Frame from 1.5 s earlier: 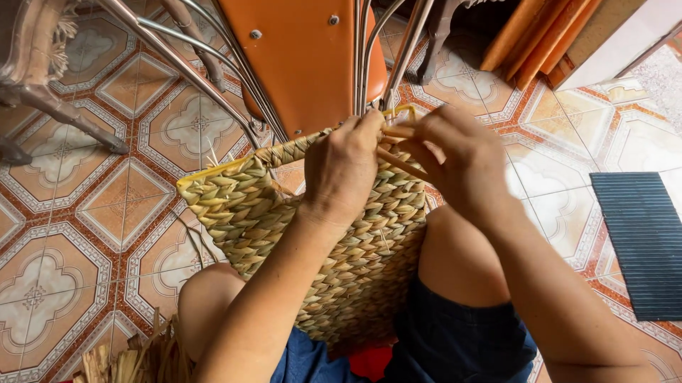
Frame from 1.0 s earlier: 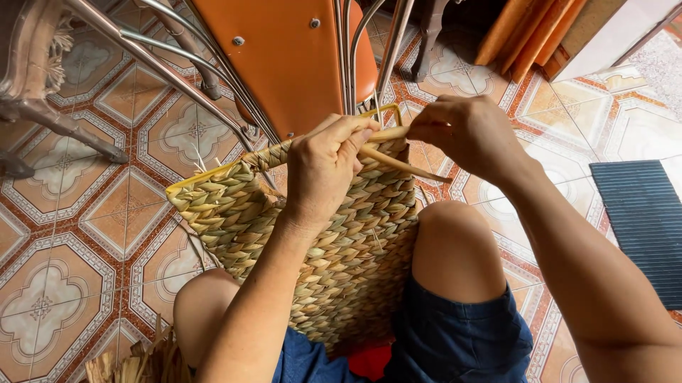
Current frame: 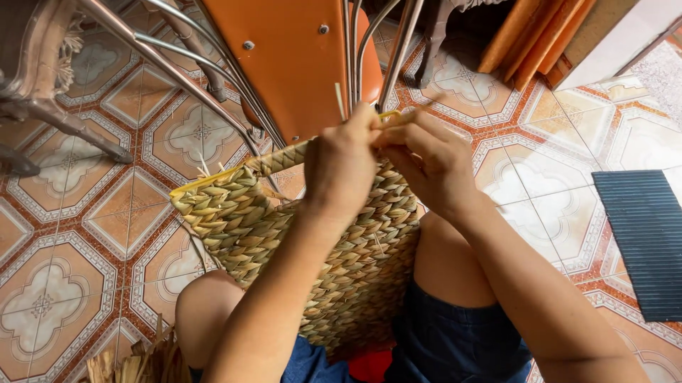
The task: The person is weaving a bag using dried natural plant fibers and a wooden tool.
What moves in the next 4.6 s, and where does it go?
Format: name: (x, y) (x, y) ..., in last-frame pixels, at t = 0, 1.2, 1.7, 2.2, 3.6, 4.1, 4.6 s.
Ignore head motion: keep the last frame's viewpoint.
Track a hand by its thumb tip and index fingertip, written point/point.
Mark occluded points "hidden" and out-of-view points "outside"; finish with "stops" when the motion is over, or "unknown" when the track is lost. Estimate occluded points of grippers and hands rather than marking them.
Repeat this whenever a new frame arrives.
woven fiber bag panel: (322, 236) (317, 254) (328, 254) (333, 256) hidden hidden (371, 192)
long split dried fiber strand: hidden hidden hidden hidden hidden (194, 331) (155, 347)
left hand: (371, 122)/(376, 124) (391, 163)/(409, 135) (397, 163)/(414, 130) (396, 162)/(415, 132) (210, 331)/(196, 332) (201, 330)/(203, 325) (155, 345)/(174, 329)

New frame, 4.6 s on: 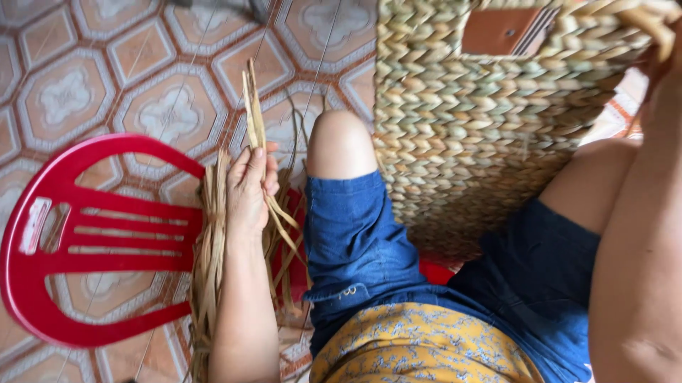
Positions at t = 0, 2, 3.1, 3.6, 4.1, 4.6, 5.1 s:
woven fiber bag panel: (490, 122) (503, 86) (496, 87) (505, 83) (512, 79) (507, 78) (487, 92)
long split dried fiber strand: (258, 154) hidden (669, 57) (663, 80) (634, 78) (626, 84) (602, 95)
left hand: (260, 152)/(276, 151) (578, 38)/(590, 10) (577, 24)/(571, 13) (594, 47)/(606, 19) (580, 56)/(596, 32) (570, 57)/(580, 38) (559, 58)/(559, 38)
right hand: (681, 22)/(662, 19) outside (610, 52)/(636, 45) outside (649, 47)/(659, 38) (627, 31)/(633, 24) (562, 67)/(551, 70)

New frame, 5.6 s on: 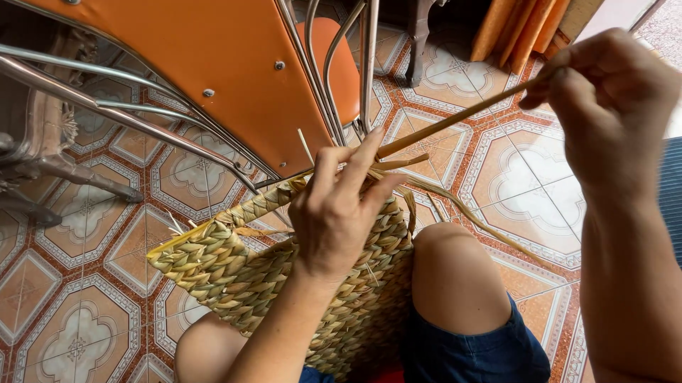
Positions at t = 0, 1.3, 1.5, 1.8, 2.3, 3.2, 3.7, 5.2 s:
woven fiber bag panel: (311, 268) (306, 268) (307, 268) (306, 272) (316, 277) (324, 281) (327, 291) (306, 269)
long split dried fiber strand: (458, 204) hidden hidden hidden hidden hidden hidden (345, 257)
left hand: (401, 178)/(375, 138) (357, 171)/(350, 149) (347, 178)/(346, 158) (355, 189)/(349, 174) (350, 177)/(345, 158) (377, 165)/(358, 145) (390, 172)/(353, 179) (347, 162)/(343, 146)
right hand: (569, 71)/(555, 69) (371, 149)/(368, 140) (385, 149)/(361, 141) (394, 150)/(369, 152) (388, 155)/(379, 142) (392, 156)/(391, 145) (394, 158)/(394, 150) (378, 145)/(374, 134)

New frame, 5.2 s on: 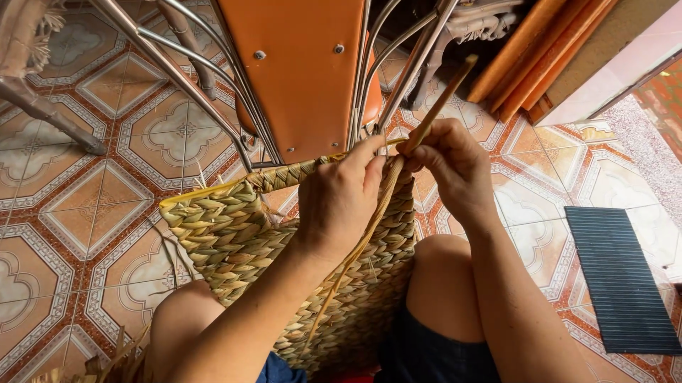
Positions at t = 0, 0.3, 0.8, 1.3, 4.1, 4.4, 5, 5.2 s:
woven fiber bag panel: (314, 255) (318, 257) (320, 263) (314, 264) (298, 265) (309, 269) (313, 262) (310, 263)
long split dried fiber strand: (357, 250) (382, 270) (375, 251) (373, 250) (346, 258) (360, 254) (384, 250) (373, 259)
flat dried fiber strand: hidden hidden hidden hidden outside (240, 259) (248, 244) (248, 257)
left hand: (384, 157)/(381, 141) (404, 167)/(399, 162) (355, 220)/(336, 192) (294, 263)/(262, 226) (29, 350)/(3, 338) (390, 173)/(385, 168) (389, 166)/(381, 161) (378, 187)/(374, 164)
right hand: (414, 149)/(414, 137) (401, 155)/(399, 144) (403, 148)/(407, 145) (400, 151)/(404, 148) (428, 157)/(429, 141) (403, 170)/(412, 164) (395, 187)/(404, 182) (386, 149)/(393, 144)

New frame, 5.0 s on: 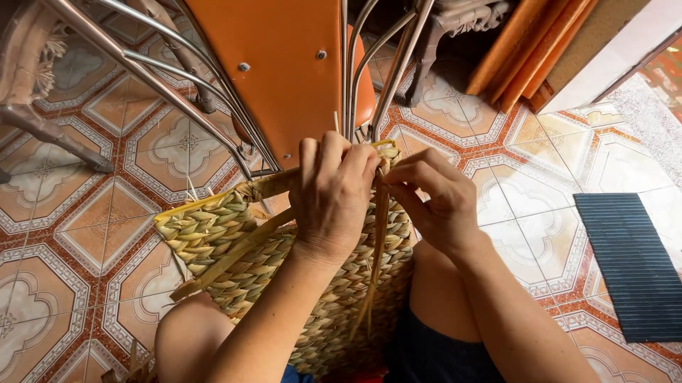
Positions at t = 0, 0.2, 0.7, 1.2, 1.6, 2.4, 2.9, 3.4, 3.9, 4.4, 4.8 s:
woven fiber bag panel: (309, 261) (306, 263) (300, 267) (304, 263) (299, 264) (298, 262) (307, 265) (314, 269) (316, 268) (314, 274) (309, 271)
long split dried fiber strand: (378, 245) (369, 254) (322, 203) (209, 96) (188, 189) (275, 104) (271, 138) (285, 131) (292, 139) (242, 188) (237, 225)
flat dried fiber strand: (245, 247) (244, 259) (233, 267) (223, 273) (229, 272) (218, 283) (245, 266) (254, 262) (256, 266) (229, 299) (237, 292)
left hand: (379, 161)/(369, 157) (368, 183)/(361, 160) (320, 177)/(313, 163) (352, 149)/(353, 144) (356, 177)/(344, 155) (331, 194)/(323, 177) (356, 161)/(346, 156) (354, 152)/(347, 156) (361, 167)/(355, 167) (331, 189)/(319, 186) (347, 219)/(338, 171)
right hand: (386, 182)/(394, 176) (374, 145)/(381, 140) (353, 172)/(350, 157) (367, 148)/(366, 140) (355, 158)/(349, 148) (361, 152)/(362, 145) (365, 148)/(368, 139) (364, 147)/(367, 137) (366, 151)/(369, 142) (363, 162)/(367, 158) (367, 157)/(364, 146)

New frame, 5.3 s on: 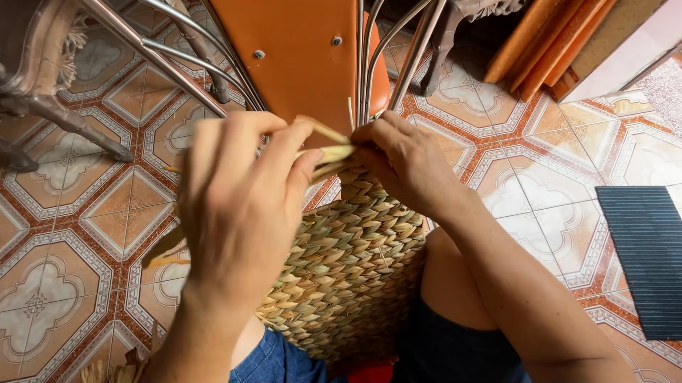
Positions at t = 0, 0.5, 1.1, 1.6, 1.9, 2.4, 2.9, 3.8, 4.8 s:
long split dried fiber strand: (314, 170) (223, 199) (236, 225) (247, 249) (321, 173) (245, 81) (245, 119) (335, 246) (380, 251)
flat dried fiber strand: (320, 156) (276, 178) (254, 196) (246, 226) (241, 232) (232, 242) (233, 251) (236, 270) (257, 263)
left hand: (329, 175)/(316, 158) (348, 159)/(339, 147) (338, 167)/(329, 138) (330, 187)/(333, 154) (311, 177)/(308, 184) (331, 176)/(325, 159) (328, 181)/(330, 173) (361, 175)/(354, 155) (369, 175)/(372, 151)
right hand: (355, 156)/(358, 144) (369, 140)/(370, 129) (358, 164)/(355, 153) (391, 122)/(385, 117) (340, 179)/(337, 160) (347, 150)/(356, 139) (353, 172)/(349, 153) (359, 152)/(348, 156) (367, 153)/(359, 163)

